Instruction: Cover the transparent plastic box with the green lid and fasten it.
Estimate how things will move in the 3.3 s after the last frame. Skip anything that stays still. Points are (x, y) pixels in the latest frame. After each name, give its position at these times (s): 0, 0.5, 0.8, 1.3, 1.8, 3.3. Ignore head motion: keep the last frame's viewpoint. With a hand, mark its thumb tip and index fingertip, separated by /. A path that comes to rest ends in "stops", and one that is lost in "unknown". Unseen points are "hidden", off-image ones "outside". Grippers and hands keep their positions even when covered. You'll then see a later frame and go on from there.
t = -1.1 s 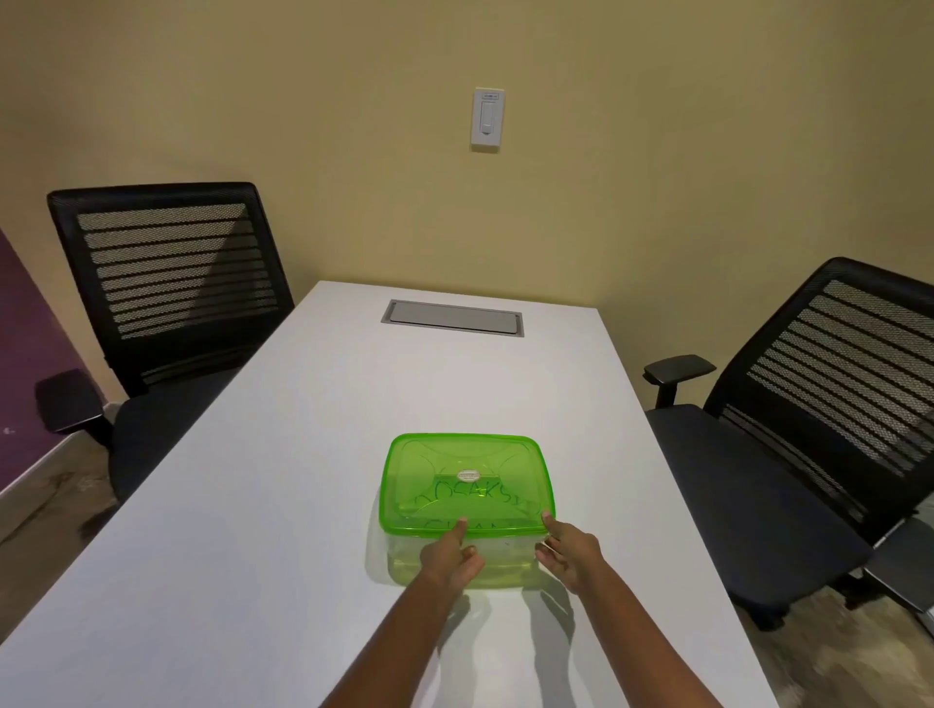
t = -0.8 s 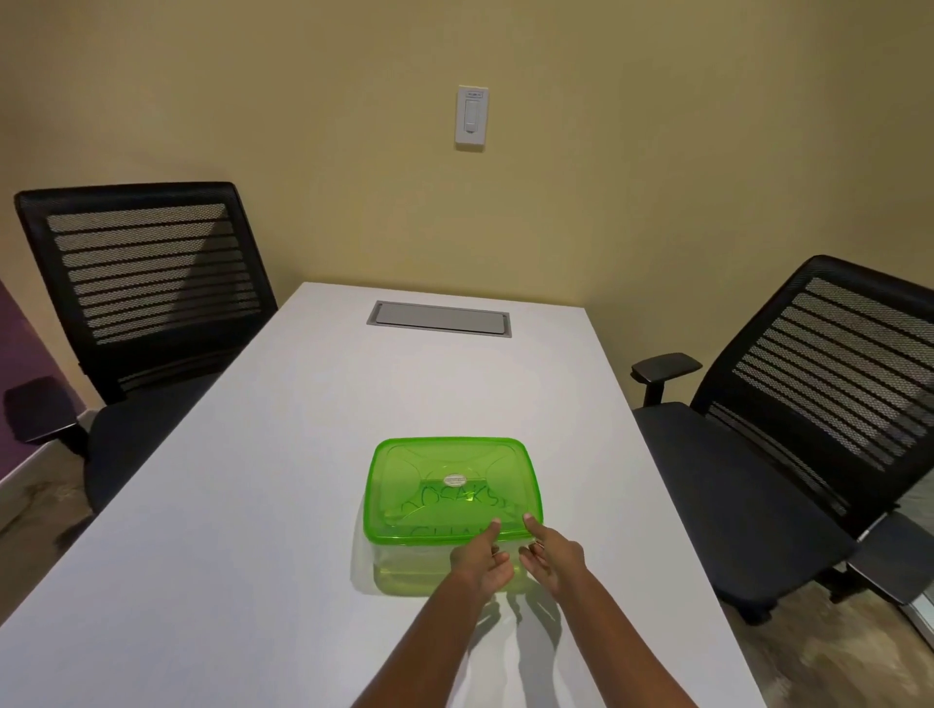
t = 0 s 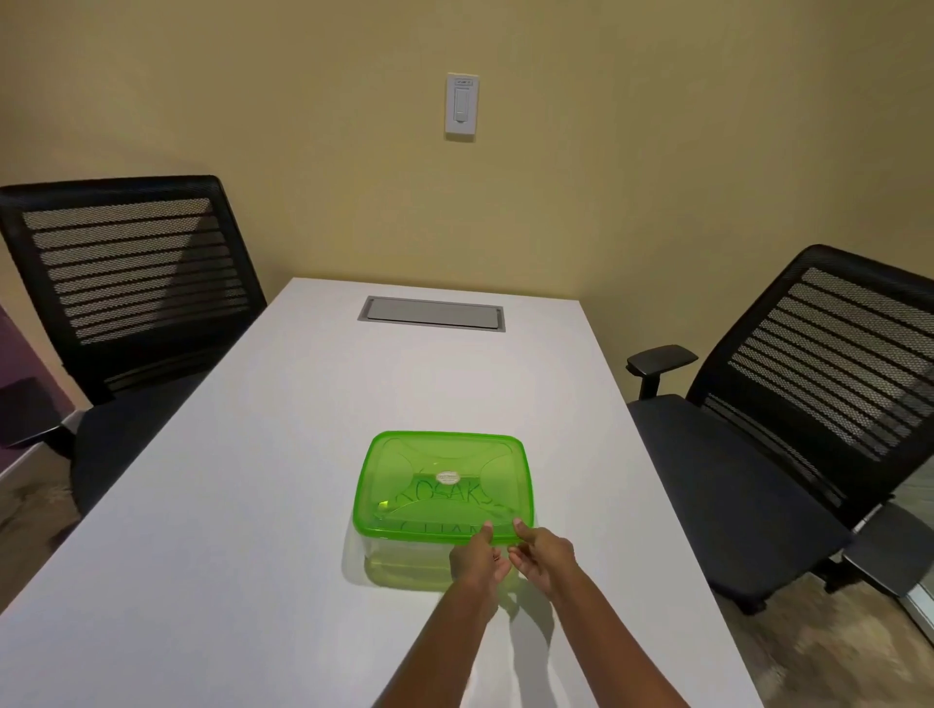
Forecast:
left hand: (494, 530)/(499, 541) (490, 523)/(506, 549) (503, 501)/(507, 533) (382, 443)/(373, 445) (379, 446)/(378, 450) (433, 518)/(406, 463)
right hand: (510, 531)/(518, 543) (523, 519)/(532, 532) (520, 490)/(526, 502) (513, 435)/(523, 455) (504, 440)/(519, 449) (458, 526)/(479, 489)

